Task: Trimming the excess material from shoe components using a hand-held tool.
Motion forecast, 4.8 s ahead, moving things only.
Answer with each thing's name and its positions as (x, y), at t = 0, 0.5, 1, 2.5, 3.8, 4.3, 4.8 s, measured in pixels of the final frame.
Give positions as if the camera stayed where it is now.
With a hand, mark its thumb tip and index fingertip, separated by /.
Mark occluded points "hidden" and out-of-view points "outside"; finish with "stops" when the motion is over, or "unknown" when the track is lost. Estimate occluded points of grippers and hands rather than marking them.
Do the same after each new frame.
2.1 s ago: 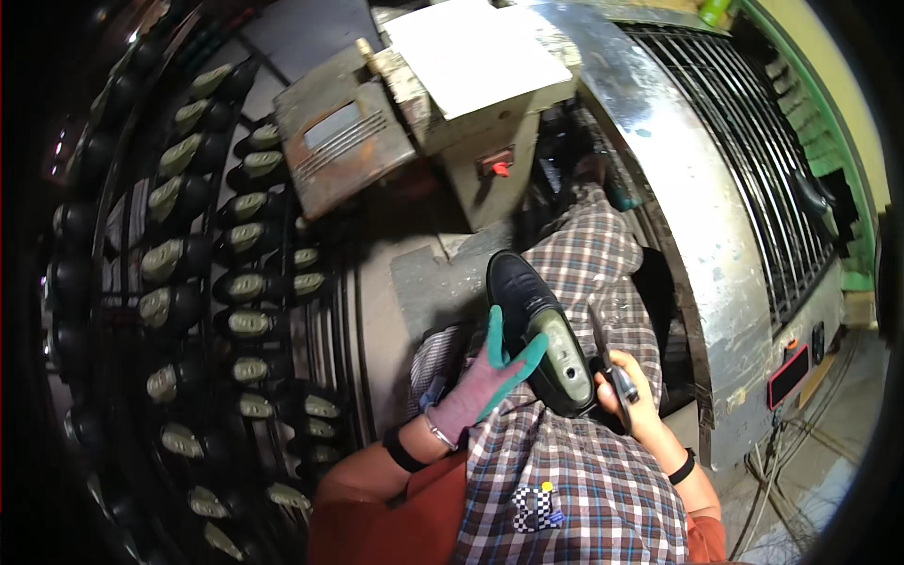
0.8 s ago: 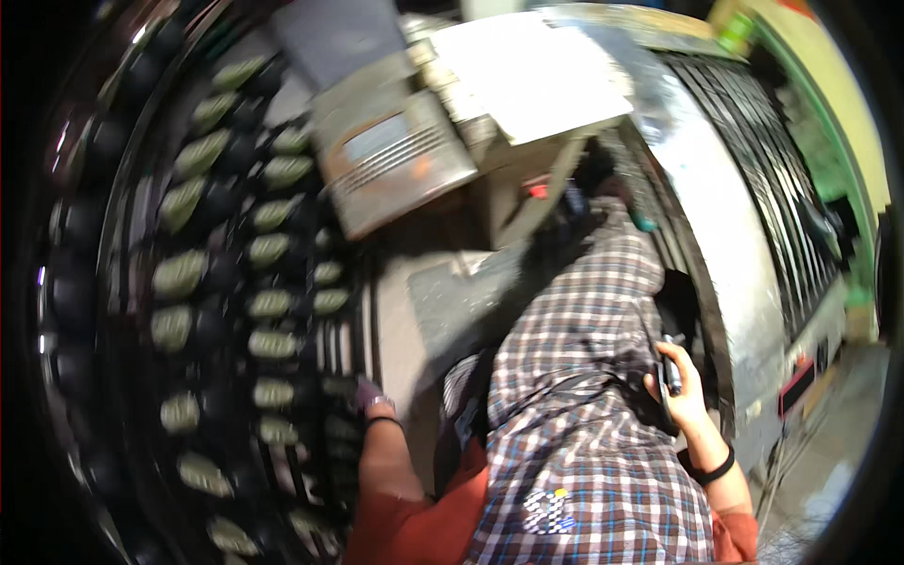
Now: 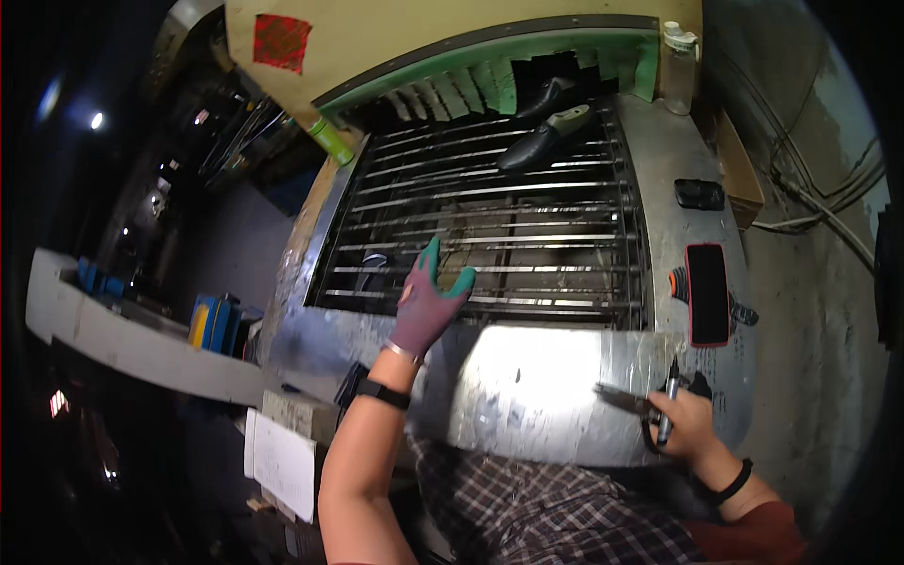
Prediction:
scissors and marker pen: (653, 405) (690, 408) (651, 406) (531, 542) (523, 539) (540, 540) (532, 543)
black shoe on green last: (544, 140) (554, 138) (525, 252) (469, 534) (464, 539) (475, 528) (458, 542)
left hand: (469, 277)/(433, 240) (537, 185)/(512, 145) (524, 262)/(519, 282) (468, 564)/(506, 548) outside/(494, 544) (472, 563)/(501, 540) outside/(501, 547)
right hand: (652, 424)/(653, 398) (657, 455)/(657, 425) (655, 423)/(656, 394) (552, 547)/(520, 537) (547, 542)/(511, 538) (581, 534)/(529, 543) (556, 540)/(523, 542)

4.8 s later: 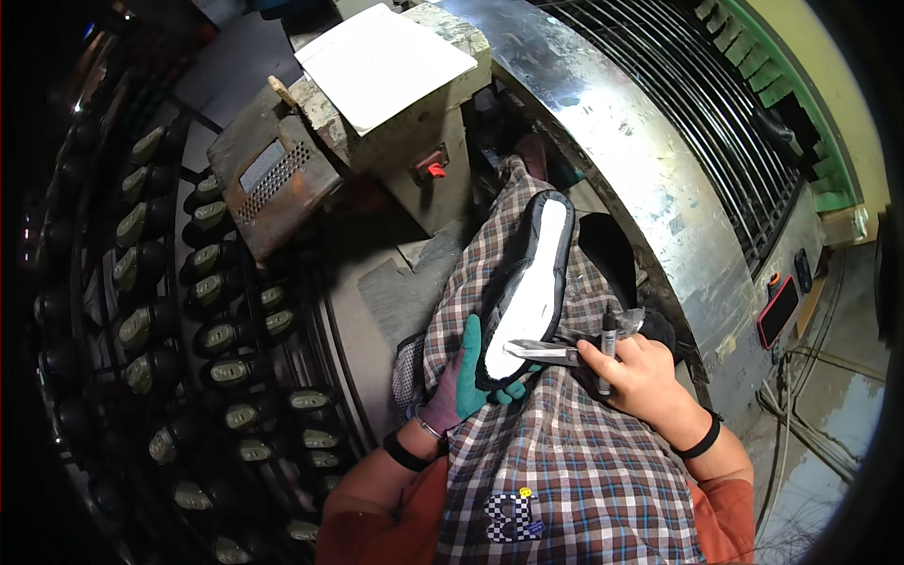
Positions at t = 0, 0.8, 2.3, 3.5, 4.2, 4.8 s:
scissors and marker pen: (582, 353) (596, 318) (647, 295) (715, 374) (721, 331) (642, 361)
black shoe on green last: (527, 290) (511, 323) (306, 374) stops
black shoe on green last: (775, 129) (775, 129) (775, 129) (769, 148) (726, 179) (544, 296)
left hand: (467, 324)/(528, 337) (496, 348)/(472, 305) (376, 332)/(377, 325) (757, 154)/(758, 116) (728, 179)/(703, 193) (487, 328)/(533, 344)
right hand: (599, 370)/(586, 344) (590, 343)/(589, 307) (633, 313)/(653, 276) (689, 381)/(703, 357) (713, 348)/(732, 329) (625, 383)/(629, 337)

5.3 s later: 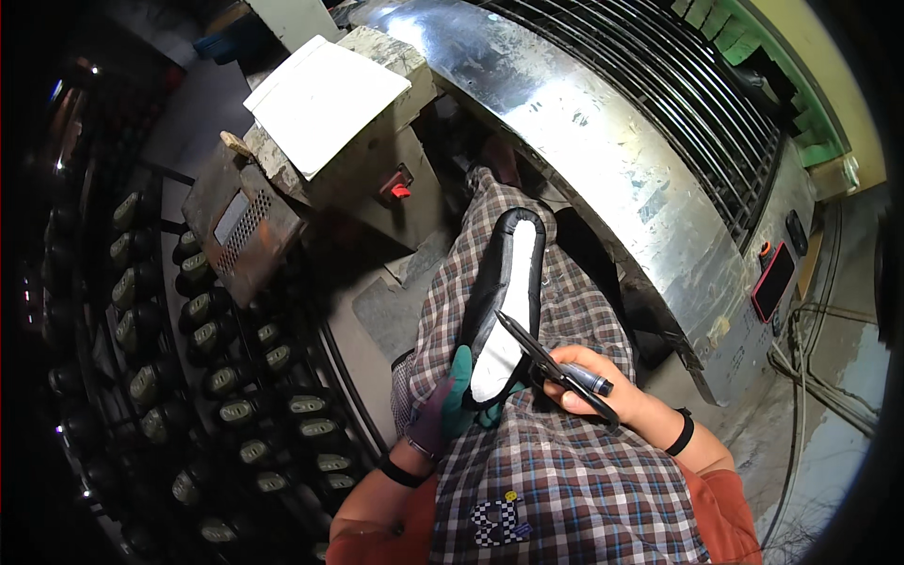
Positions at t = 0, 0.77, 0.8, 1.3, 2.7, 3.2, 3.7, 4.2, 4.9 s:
scissors and marker pen: (562, 370) (573, 357) (572, 354) (583, 344) (562, 358) (550, 353) (552, 354) (643, 277) (535, 333)
black shoe on green last: (506, 307) (494, 308) (492, 308) (491, 312) (476, 315) (465, 315) (471, 320) (491, 343) (362, 375)
left hand: (457, 356)/(504, 366) (451, 343)/(505, 341) (451, 341)/(505, 335) (456, 347)/(508, 350) (449, 346)/(494, 332) (435, 338)/(500, 337) (440, 335)/(503, 332) (472, 400)/(455, 331) (393, 347)/(409, 330)
right hand: (560, 405)/(545, 362) (571, 386)/(565, 345) (575, 382)/(570, 342) (625, 362)/(585, 339) (597, 378)/(562, 356) (575, 371)/(544, 347) (572, 376)/(550, 352) (632, 267)/(608, 265) (523, 362)/(514, 319)

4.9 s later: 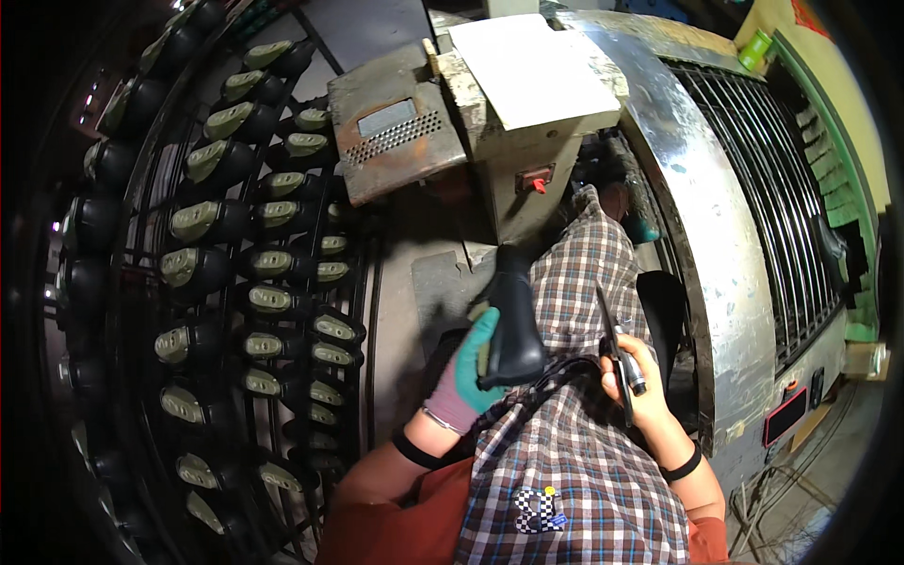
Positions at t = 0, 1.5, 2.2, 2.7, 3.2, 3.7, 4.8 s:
scissors and marker pen: (620, 360) (688, 346) (728, 414) (689, 448) (705, 433) (723, 415) (598, 378)
black shoe on green last: (510, 319) (378, 257) hidden hidden hidden hidden (376, 264)
black shoe on green last: (833, 251) (833, 251) (833, 251) (833, 251) (827, 260) (756, 269) (569, 327)
left hand: (492, 314)/(511, 307) (388, 276)/(379, 280) (611, 194)/(614, 160) (794, 243)/(809, 212) (803, 258)/(811, 247) (705, 314)/(693, 306) (532, 389)/(540, 368)
right hand: (599, 381)/(609, 341) (670, 371)/(691, 334) (710, 424)/(735, 408) (667, 447)/(673, 444) (673, 461)/(689, 442) (712, 426)/(737, 411) (593, 395)/(585, 366)

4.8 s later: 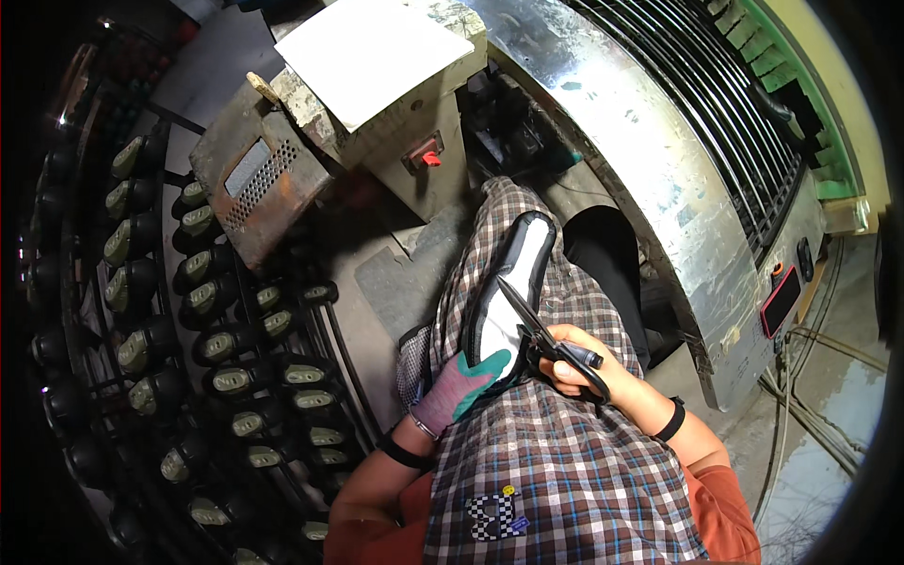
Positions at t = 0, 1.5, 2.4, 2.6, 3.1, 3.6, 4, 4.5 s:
scissors and marker pen: (554, 347) (564, 337) (602, 294) (637, 243) (513, 311) (593, 287) (611, 258) (587, 274)
black shoe on green last: (508, 299) (508, 301) (509, 302) (551, 330) (456, 335) (356, 324) (333, 318) (321, 308)
left hand: (496, 374)/(499, 346) (502, 377)/(502, 341) (509, 384)/(508, 340) (476, 350)/(466, 290) (447, 330)/(463, 310) (363, 323)/(362, 325) (335, 314)/(332, 322) (363, 306)/(356, 309)
right hand: (554, 368)/(537, 338) (598, 364)/(568, 326) (586, 308)/(592, 276) (632, 271)/(606, 263) (501, 338)/(496, 295) (578, 300)/(584, 271) (606, 280)/(606, 250) (580, 297)/(581, 260)

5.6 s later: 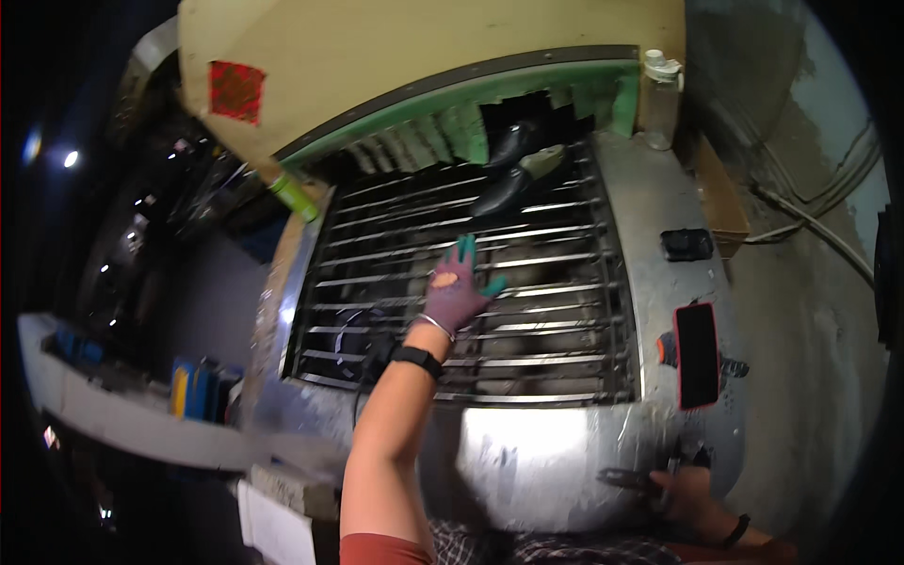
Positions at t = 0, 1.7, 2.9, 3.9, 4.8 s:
scissors and marker pen: (650, 480) outside outside outside (511, 544)
black shoe on green last: (517, 182) outside outside outside outside
left hand: (500, 283)/(467, 239) outside outside outside outside
right hand: (651, 505)/(651, 481) outside outside outside (501, 552)/(497, 544)

